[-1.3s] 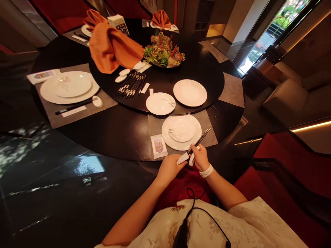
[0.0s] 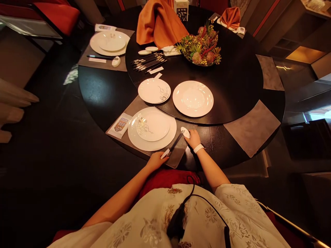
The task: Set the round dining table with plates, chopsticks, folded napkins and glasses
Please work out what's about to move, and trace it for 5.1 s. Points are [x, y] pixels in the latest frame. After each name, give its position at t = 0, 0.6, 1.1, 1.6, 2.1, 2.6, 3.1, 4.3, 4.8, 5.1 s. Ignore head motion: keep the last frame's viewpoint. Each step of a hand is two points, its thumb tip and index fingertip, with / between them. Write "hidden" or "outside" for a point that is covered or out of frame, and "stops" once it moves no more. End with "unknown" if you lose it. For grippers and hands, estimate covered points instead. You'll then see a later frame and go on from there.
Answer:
small white paper packet: [165, 154] [164, 156] [167, 153] [168, 152] [163, 156] [171, 154] [181, 145] [175, 149] stops
black round lazy Susan: [197, 63] [197, 63] [197, 63] [197, 63] [197, 63] [197, 63] [197, 63] [191, 63] [176, 58] [164, 44]
left hand: [169, 157]/[167, 159] [168, 159]/[167, 160] [169, 156]/[167, 154] [168, 155]/[169, 153] [165, 147]/[171, 150] [176, 152]/[176, 150] [164, 145]/[165, 142] [139, 94]/[141, 86] [150, 108]/[155, 106] [148, 122]/[157, 121]
right hand: [186, 137]/[187, 131] [189, 133]/[187, 130] [188, 135]/[189, 133] [188, 135]/[189, 132] [177, 145]/[178, 144] [170, 157]/[174, 158] [180, 147]/[182, 149] [146, 173]/[150, 174] [114, 181]/[119, 183] [108, 142]/[120, 147]

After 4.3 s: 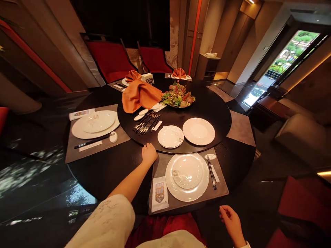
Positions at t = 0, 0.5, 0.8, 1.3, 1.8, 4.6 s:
black round lazy Susan: [176, 107] [172, 110] [166, 106] [159, 101] [166, 104] [168, 104]
orange cloth napkin: [140, 96] [140, 96] [140, 96] [140, 96] [140, 96] outside
lattice tissue holder with white tissues: [148, 79] [148, 79] [148, 79] [148, 79] [142, 129] [129, 94]
left hand: [155, 151]/[151, 143] [175, 156]/[174, 152] [186, 166]/[190, 161] [121, 107]/[126, 101] [126, 114]/[135, 115] unknown
right hand: [219, 208]/[218, 210] [205, 242]/[204, 244] [182, 204]/[185, 205] [142, 155]/[150, 146] [176, 157]/[179, 153] unknown

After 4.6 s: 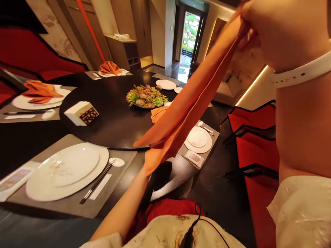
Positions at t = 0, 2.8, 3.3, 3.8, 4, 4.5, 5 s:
orange cloth napkin: [191, 103] [121, 131] [129, 132] [132, 127] [128, 125] [128, 129] [132, 124]
right hand: [277, 2]/[255, 35] [169, 142]/[173, 143] [168, 135]/[172, 135] [149, 116]/[152, 117] [139, 108]/[142, 109] [144, 126]/[141, 122] [146, 131]/[148, 133]

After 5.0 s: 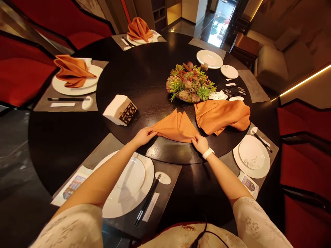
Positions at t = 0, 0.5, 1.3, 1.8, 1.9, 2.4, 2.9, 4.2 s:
orange cloth napkin: [176, 128] [173, 137] [175, 136] [174, 136] [174, 137] [174, 138] [175, 137] [177, 139]
left hand: [157, 133]/[155, 136] [157, 145]/[152, 148] [171, 136]/[173, 128] [171, 133]/[169, 134] [171, 132]/[169, 135] [171, 139]/[168, 138] [164, 149]/[169, 144] [186, 142]/[187, 142]
right hand: [192, 139]/[192, 140] [191, 140]/[193, 138] [183, 136]/[185, 124] [184, 131]/[184, 132] [184, 132]/[185, 133] [177, 144]/[177, 136] [172, 151]/[170, 143] [182, 159]/[181, 150]

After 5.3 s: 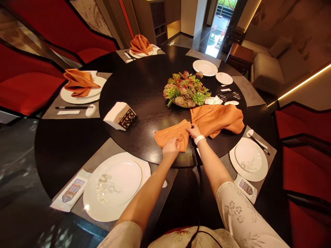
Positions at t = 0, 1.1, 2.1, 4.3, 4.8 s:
orange cloth napkin: [174, 136] [173, 143] [178, 145] [205, 220] hidden
left hand: [178, 143]/[178, 141] [178, 156]/[179, 154] [186, 160]/[184, 164] outside/[175, 207] unknown
right hand: [185, 129]/[189, 124] [180, 153]/[181, 153] [183, 154]/[179, 148] [224, 210]/[210, 218] unknown

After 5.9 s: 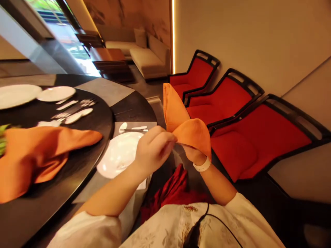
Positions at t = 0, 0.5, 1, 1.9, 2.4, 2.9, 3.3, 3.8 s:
orange cloth napkin: [187, 127] [159, 112] [143, 103] [136, 114] [126, 111] [124, 137] [116, 144] [113, 144]

